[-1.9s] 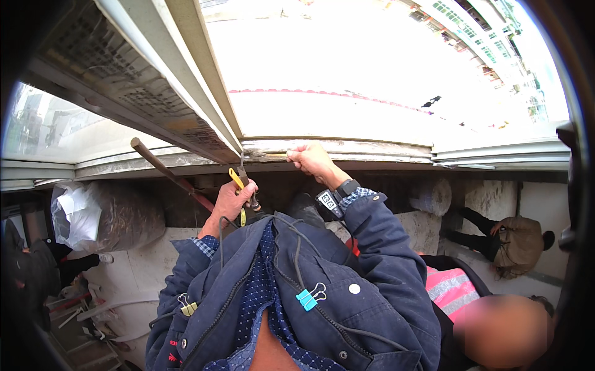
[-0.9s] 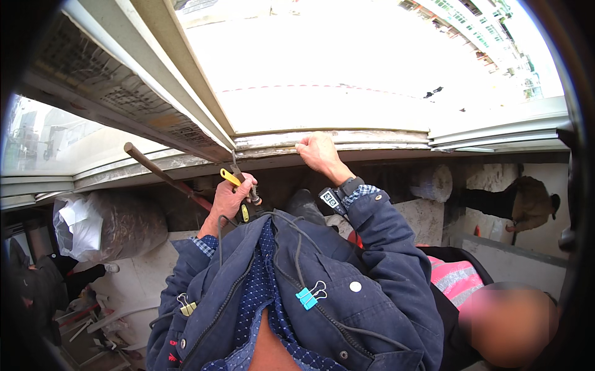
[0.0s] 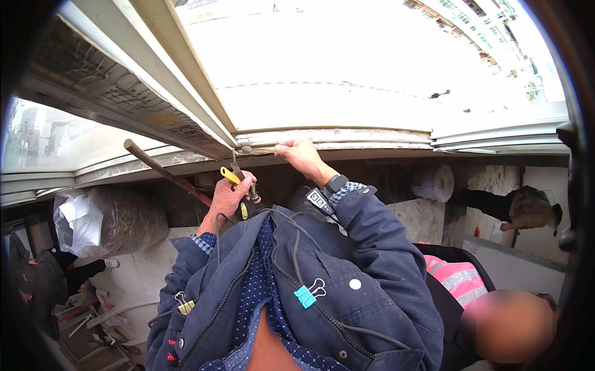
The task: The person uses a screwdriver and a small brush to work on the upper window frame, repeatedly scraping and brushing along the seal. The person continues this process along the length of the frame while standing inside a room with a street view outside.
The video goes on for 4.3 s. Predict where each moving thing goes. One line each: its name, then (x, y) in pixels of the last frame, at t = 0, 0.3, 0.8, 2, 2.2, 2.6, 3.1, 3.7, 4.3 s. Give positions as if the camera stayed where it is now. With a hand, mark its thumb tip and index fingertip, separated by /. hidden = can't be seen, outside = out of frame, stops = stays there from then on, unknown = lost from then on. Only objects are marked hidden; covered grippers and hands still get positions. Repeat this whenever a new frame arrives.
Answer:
thin brass-colored scraper: (267, 148) (289, 166) (314, 146) (260, 150) (272, 154) (298, 155) (313, 145) (275, 147) (256, 147)
right hand: (277, 149)/(277, 155) (299, 165)/(301, 167) (327, 144)/(327, 147) (271, 151)/(271, 156) (282, 155)/(282, 159) (309, 155)/(311, 157) (327, 146)/(328, 154) (288, 147)/(289, 157) (267, 146)/(268, 153)

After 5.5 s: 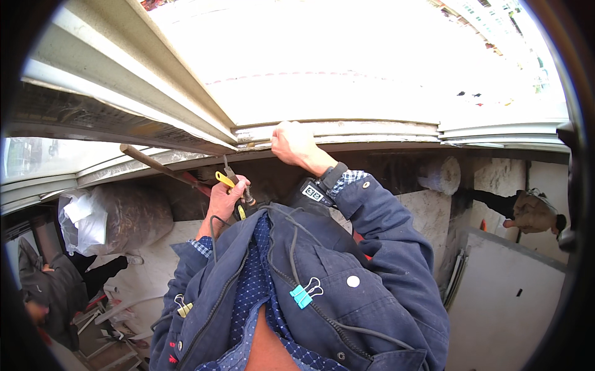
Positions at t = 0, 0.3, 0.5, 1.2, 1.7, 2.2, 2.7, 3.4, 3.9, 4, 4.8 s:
thin brass-colored scraper: (264, 142) (253, 144) (256, 144) (281, 147) (254, 146) (292, 156) (318, 140) (326, 143) (306, 142) (298, 144) (278, 144)
right hand: (276, 137)/(278, 142) (261, 144)/(264, 150) (264, 146)/(267, 152) (292, 144)/(295, 151) (261, 146)/(263, 151) (304, 155)/(306, 157) (327, 139)/(332, 145) (335, 152)/(331, 154) (311, 155)/(310, 156) (303, 158)/(303, 159) (286, 165)/(284, 164)

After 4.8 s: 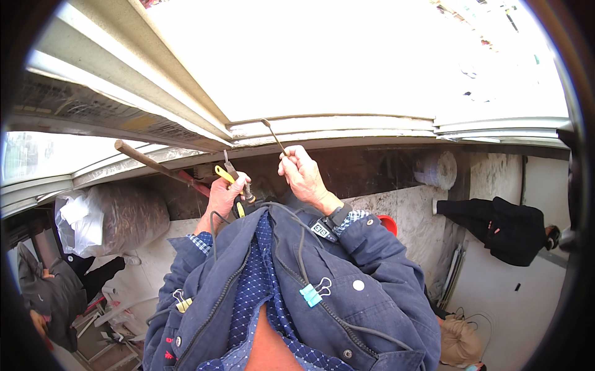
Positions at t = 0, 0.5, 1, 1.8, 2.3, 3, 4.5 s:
thin brass-colored scraper: (276, 139) (242, 172) (285, 181) (298, 186) (441, 123) hidden hidden
small yellow-handled paintbrush: (230, 179) (252, 178) (275, 190) (316, 211) (422, 129) (398, 125) (366, 111)
screwdriver with yellow and black handle: (233, 184) (253, 183) (298, 199) (289, 199) (257, 211) stops
left hand: (244, 178)/(247, 180) (264, 187)/(260, 188) (315, 205)/(305, 198) (298, 193)/(302, 197) (262, 201)/(267, 205) (265, 209)/(268, 214) (263, 208)/(268, 213)
right hand: (285, 160)/(283, 159) (252, 186)/(262, 173) (301, 184)/(304, 182) (313, 188)/(314, 186) (430, 128)/(422, 128) (400, 118)/(398, 116) (374, 115)/(374, 108)

